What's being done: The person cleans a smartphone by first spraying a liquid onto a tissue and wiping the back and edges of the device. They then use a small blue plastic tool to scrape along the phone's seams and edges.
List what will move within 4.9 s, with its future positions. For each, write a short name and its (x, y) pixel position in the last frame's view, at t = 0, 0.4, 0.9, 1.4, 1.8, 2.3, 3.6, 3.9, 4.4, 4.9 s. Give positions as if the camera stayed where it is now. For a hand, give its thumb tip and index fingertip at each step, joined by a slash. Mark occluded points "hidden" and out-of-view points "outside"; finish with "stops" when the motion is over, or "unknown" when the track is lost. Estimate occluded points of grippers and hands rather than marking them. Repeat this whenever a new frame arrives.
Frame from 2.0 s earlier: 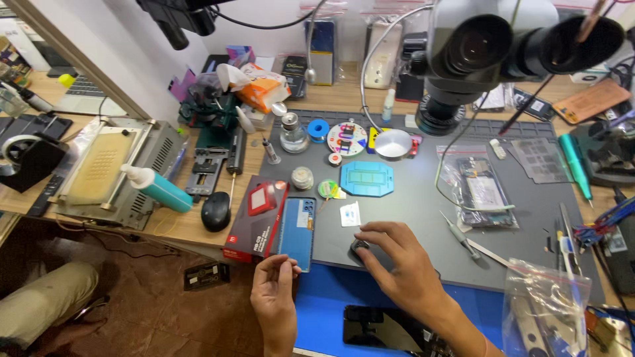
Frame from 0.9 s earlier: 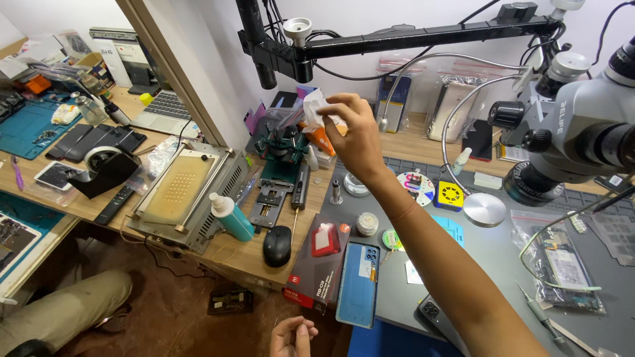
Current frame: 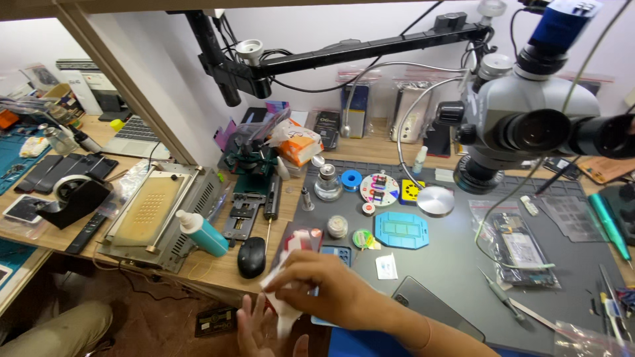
white tissue: (286, 288) (326, 343) (348, 341) (312, 334) (321, 326) (350, 351) (409, 352) (406, 342) outside (380, 333)
small spray bottle: (420, 161) (420, 161) (420, 161) (420, 161) (424, 179) (444, 303) (474, 321) (477, 315) (461, 302) outside
left hand: (300, 340)/(241, 311) (315, 332)/(317, 320) (337, 327)/(326, 302) (310, 326)/(310, 305) (325, 329)/(316, 310) (344, 335)/(324, 304) outside/(378, 314) outside/(362, 322) outside (362, 343)/(365, 328)
right hand: (277, 295)/(265, 290) (330, 325)/(326, 319) (395, 250)/(389, 242) (407, 172)/(408, 161) (433, 173)/(436, 174) (428, 284)/(413, 266) (438, 309)/(441, 319) (444, 305)/(445, 314) (428, 302)/(417, 294) (445, 348)/(428, 301)

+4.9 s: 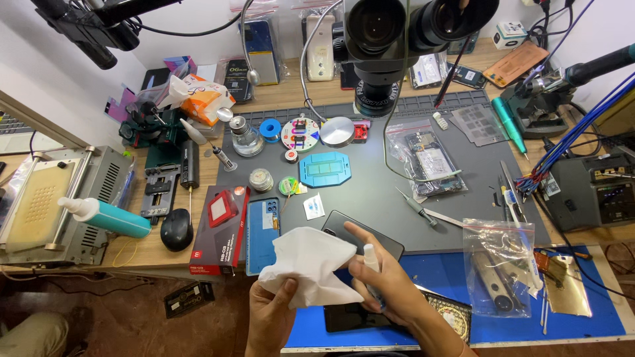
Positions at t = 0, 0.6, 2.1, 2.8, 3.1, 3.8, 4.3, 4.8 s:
white tissue: (310, 266) (313, 272) (309, 261) (307, 272) (316, 301) (323, 292) (329, 279) (328, 266)
small spray bottle: (373, 270) (385, 246) (375, 245) (381, 250) (374, 250) (347, 283) (362, 263) (360, 276)
left hand: (291, 279)/(295, 265) (273, 281)/(277, 271) (286, 275)/(255, 249) (279, 285)/(274, 295) (242, 292)/(281, 303) (316, 269)/(328, 261) (324, 271)/(332, 259) (323, 264)/(331, 259)
right hand: (350, 263)/(344, 226) (358, 245)/(369, 212) (346, 265)/(339, 236) (351, 258)/(344, 257) (347, 259)/(340, 246) (337, 280)/(323, 271) (333, 264)/(336, 262) (334, 267)/(333, 261)

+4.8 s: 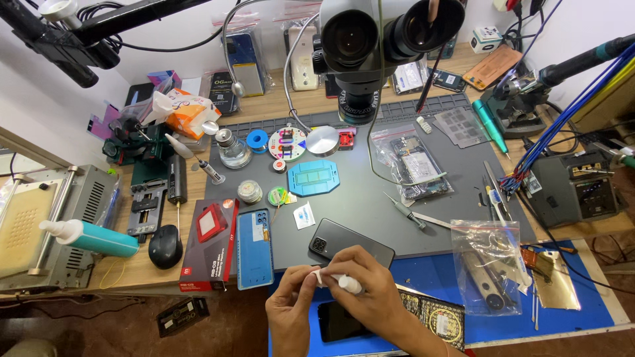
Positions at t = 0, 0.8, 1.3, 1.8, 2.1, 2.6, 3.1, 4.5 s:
white tissue: (319, 278) (316, 274) (307, 291) (291, 356) outside outside outside outside
small spray bottle: (351, 286) (344, 300) (326, 315) (344, 316) (352, 324) (340, 328) (324, 330) (355, 190)
left hand: (314, 276)/(322, 269) (310, 272)/(312, 268) (302, 292)/(302, 293) (273, 320)/(278, 313) (290, 328)/(292, 313) (301, 333)/(300, 323) (303, 329)/(301, 328) (295, 323)/(302, 312)
right hand: (325, 279)/(324, 272) (325, 285)/(318, 270) (312, 301)/(315, 295) (339, 312)/(326, 299) (348, 311)/(325, 292) (327, 333)/(325, 307) (321, 334)/(307, 317) (355, 188)/(358, 180)

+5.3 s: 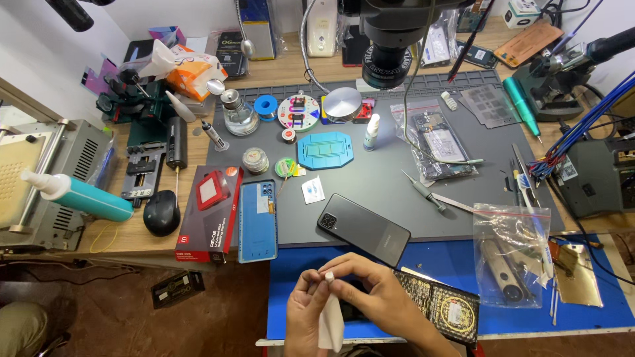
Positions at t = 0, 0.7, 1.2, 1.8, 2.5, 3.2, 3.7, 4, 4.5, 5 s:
white tissue: (331, 315) (331, 222) (328, 219) (330, 218) (351, 210) (377, 287) (338, 292) (321, 280) (289, 229) (232, 88)
left hand: (327, 281)/(318, 276) (346, 257)/(342, 235) (346, 258)/(343, 234) (348, 260)/(344, 236) (349, 261)/(345, 237) (368, 313)/(360, 279) (332, 287)/(336, 278) (306, 282)/(311, 259) (294, 276)/(291, 258) (285, 275)/(289, 261)
right hand: (332, 282)/(323, 277) (341, 224)/(332, 221) (341, 223)/(327, 220) (341, 221)/(333, 219) (362, 211)/(353, 210) (372, 249)/(357, 238) (348, 275)/(341, 276) (326, 292)/(313, 272) (285, 236)/(278, 227) (231, 93)/(226, 82)

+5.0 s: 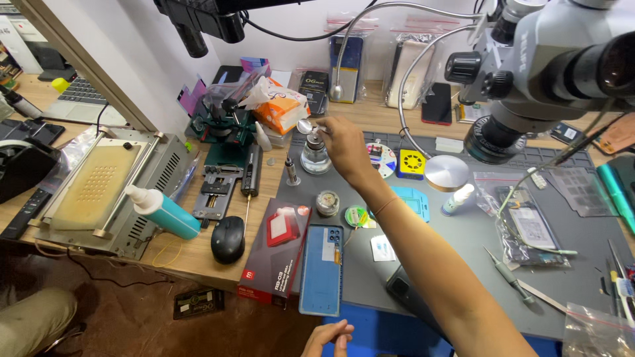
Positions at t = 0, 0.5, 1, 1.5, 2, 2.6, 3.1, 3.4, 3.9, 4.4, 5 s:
white tissue: (319, 129) (315, 134) (353, 193) (407, 277) (398, 276) (397, 282) (418, 278) (397, 276) (393, 275) (415, 274) (445, 274)
left hand: (341, 334)/(348, 319) (333, 333)/(341, 317) (343, 342)/(350, 326) (400, 346)/(401, 320) (421, 348)/(416, 311) (420, 345)/(415, 311) (422, 349)/(418, 309) (420, 349)/(417, 310) (421, 353)/(417, 317) (421, 354)/(417, 322) (422, 356)/(422, 325)
right hand: (317, 133)/(315, 123) (320, 137)/(315, 136) (326, 139)/(307, 123) (420, 288)/(410, 277) (420, 295)/(404, 288) (419, 297)/(411, 304) (436, 289)/(420, 275) (421, 293)/(408, 293) (414, 289)/(410, 298) (407, 294)/(402, 295) (456, 284)/(449, 274)

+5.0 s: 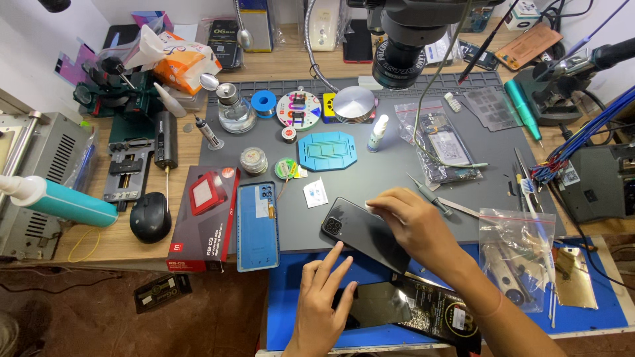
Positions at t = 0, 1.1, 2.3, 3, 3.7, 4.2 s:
white tissue: (370, 206) (338, 293) (420, 210) stops
black smartphone: (367, 235) (367, 235) (367, 235) (362, 240) (343, 259) (346, 302)
left hand: (354, 283)/(351, 256) (344, 303)/(346, 294) (313, 280)/(330, 311) (348, 268)/(356, 251) (318, 269)/(337, 255) (322, 270)/(377, 275)
right hand: (376, 212)/(369, 204) (353, 293)/(346, 288) (389, 253)/(406, 213) (395, 259)/(406, 235) (364, 285)/(358, 272) (412, 226)/(413, 210)

